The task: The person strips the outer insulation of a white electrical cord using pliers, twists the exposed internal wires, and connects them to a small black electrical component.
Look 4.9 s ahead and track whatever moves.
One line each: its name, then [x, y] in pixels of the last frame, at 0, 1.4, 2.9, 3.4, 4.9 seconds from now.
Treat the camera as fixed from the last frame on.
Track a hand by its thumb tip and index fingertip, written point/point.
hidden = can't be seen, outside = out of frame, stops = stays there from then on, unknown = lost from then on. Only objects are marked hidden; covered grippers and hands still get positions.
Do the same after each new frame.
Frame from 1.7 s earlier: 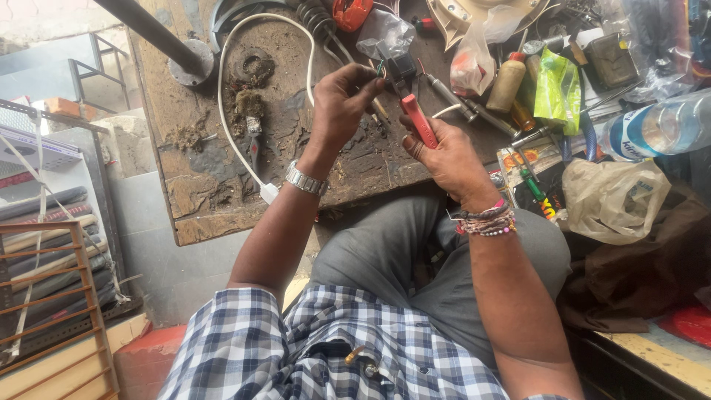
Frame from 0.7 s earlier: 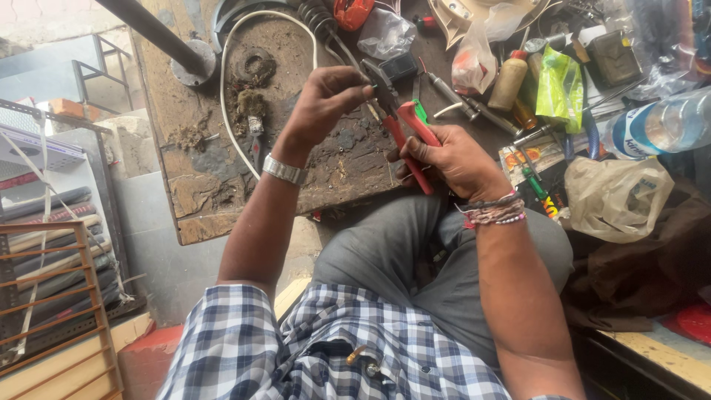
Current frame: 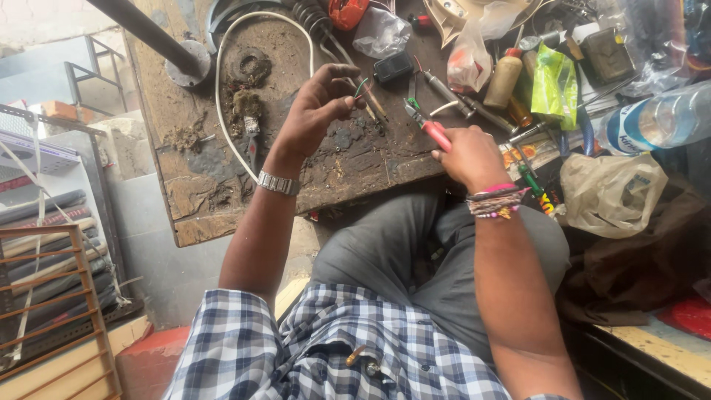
red-handled pliers: [428, 126] [416, 111] stops
left hand: [354, 101]/[356, 74] [373, 120]/[366, 80] [376, 126]/[364, 129] [376, 107]/[375, 95] [369, 117]/[368, 109]
right hand: [433, 155]/[440, 137] [388, 124]/[392, 120] [392, 138]/[402, 132] [403, 108]/[398, 127] [385, 128]/[394, 113]

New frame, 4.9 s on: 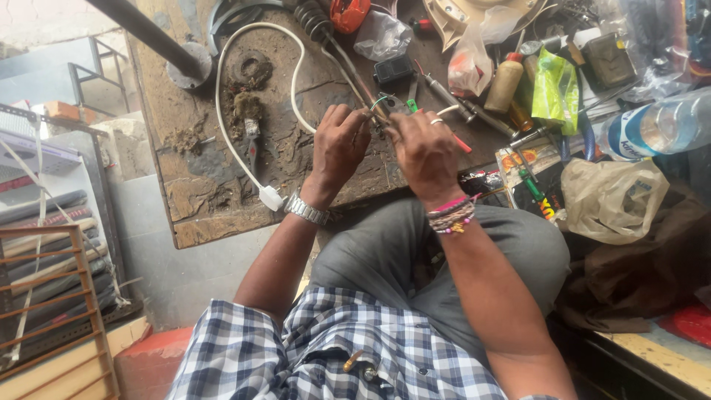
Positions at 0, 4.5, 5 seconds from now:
white electrical cord with plug: [260, 24] outside outside
left hand: [369, 120]/[368, 112] [347, 107]/[334, 96] [349, 109]/[335, 98]

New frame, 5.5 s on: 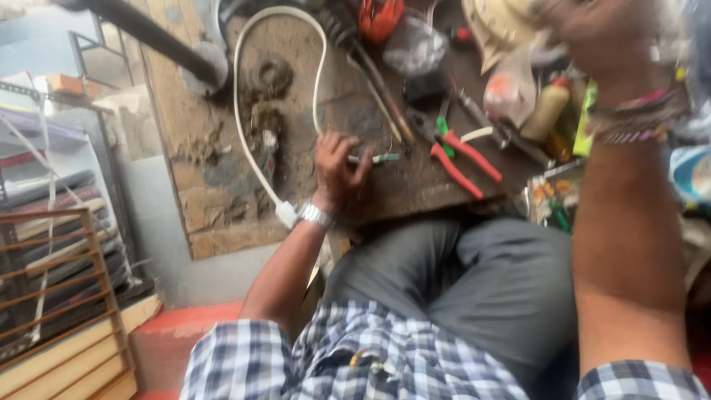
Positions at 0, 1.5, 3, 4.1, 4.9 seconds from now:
white electrical cord with plug: [276, 10] [247, 294] stops
short piece of copper wire: hidden hidden [405, 157] [396, 171] [409, 167]
left hand: [368, 151]/[357, 144] [409, 172]/[399, 178] [400, 171]/[409, 162] [386, 156]/[396, 160] [402, 159]/[410, 155]
right hand: [534, 1]/[541, 7] [416, 188]/[410, 178] [414, 164]/[416, 152] [399, 182]/[405, 189] [416, 182]/[411, 185]

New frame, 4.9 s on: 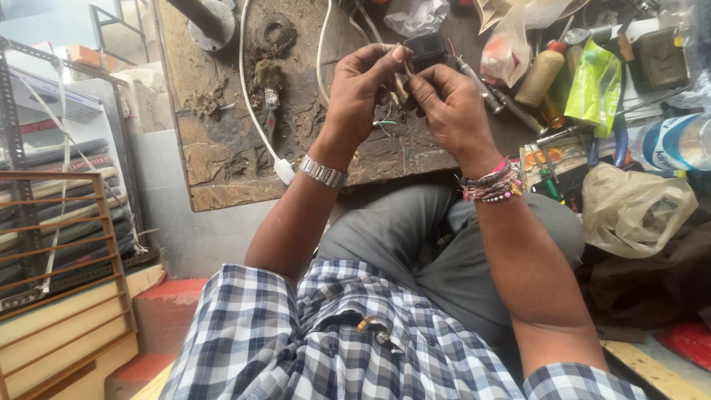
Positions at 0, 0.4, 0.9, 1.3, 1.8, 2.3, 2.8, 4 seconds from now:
red-handled pliers: [478, 126] [478, 126] [478, 126] [478, 126] [478, 126] [478, 126] [441, 106] [427, 115]
short piece of copper wire: [407, 67] [401, 68] [420, 55] [408, 53] [415, 51] [419, 57] [394, 55] [387, 35]
left hand: [399, 52]/[407, 54] [393, 48]/[398, 54] [415, 67]/[418, 77] [407, 61]/[407, 63] [407, 49]/[414, 53] [407, 46]/[415, 46] [397, 65]/[397, 54] [387, 34]/[392, 34]
right hand: [414, 83]/[410, 90] [402, 79]/[406, 92] [425, 74]/[431, 76] [414, 78]/[417, 84] [417, 77]/[427, 80] [420, 73]/[430, 81] [455, 133]/[469, 116] [430, 167]/[418, 147]

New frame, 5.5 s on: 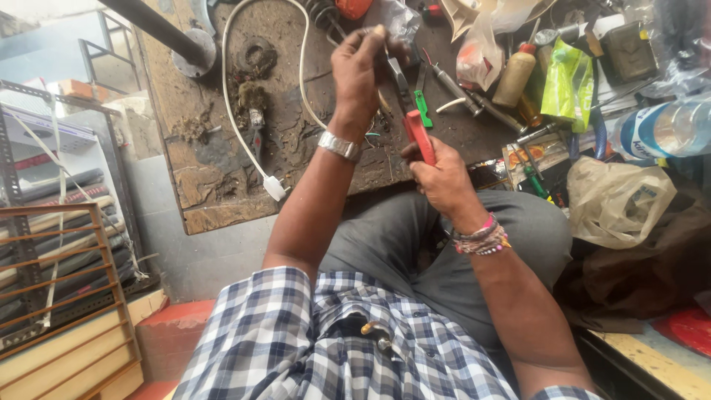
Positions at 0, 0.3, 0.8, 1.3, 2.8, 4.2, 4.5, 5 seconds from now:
red-handled pliers: [411, 117] [416, 113] [420, 110] [417, 112] [414, 108] [425, 102] [420, 107] [416, 111]
short piece of copper wire: [384, 42] [388, 37] [398, 54] [394, 49] [390, 45] [394, 42] [391, 48] [390, 46]
left hand: [380, 27]/[387, 33] [386, 51]/[390, 50] [394, 65]/[397, 72] [387, 62]/[388, 70] [383, 51]/[384, 58] [387, 53]/[393, 54] [387, 55]/[389, 62] [379, 56]/[378, 65]
right hand: [414, 167]/[406, 153] [415, 162]/[409, 147] [413, 155]/[416, 126] [409, 152]/[410, 136] [406, 149]/[407, 127] [412, 142]/[413, 125] [415, 148]/[416, 136] [409, 150]/[409, 136]

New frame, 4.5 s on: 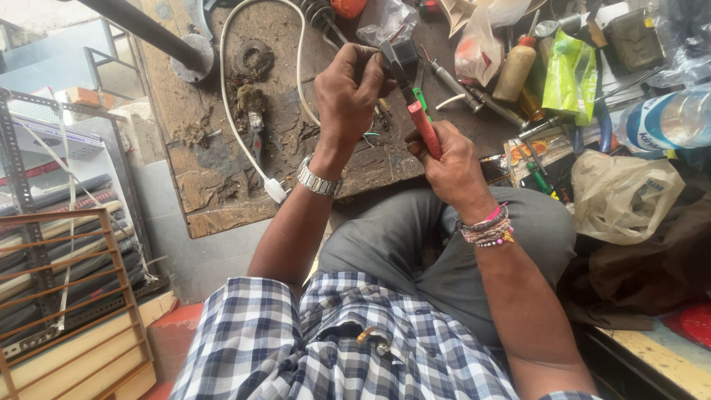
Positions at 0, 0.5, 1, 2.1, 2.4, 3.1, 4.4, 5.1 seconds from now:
red-handled pliers: [414, 107] [411, 111] [425, 99] [424, 101] [420, 107] [423, 105] [428, 104] [416, 107]
short piece of copper wire: [383, 49] [382, 47] [385, 44] [391, 52] hidden hidden [344, 27] [399, 64]
left hand: [379, 55]/[382, 63] [371, 57]/[370, 66] [373, 57]/[372, 66] [379, 66]/[381, 77] [373, 49]/[378, 53] [383, 51]/[389, 56] [342, 29]/[345, 24] [388, 61]/[390, 56]
right hand: [412, 148]/[412, 136] [405, 150]/[405, 136] [412, 140]/[410, 125] [415, 138]/[420, 135] [409, 141]/[413, 138] [416, 143]/[414, 129] [424, 134]/[413, 126] [420, 138]/[405, 132]

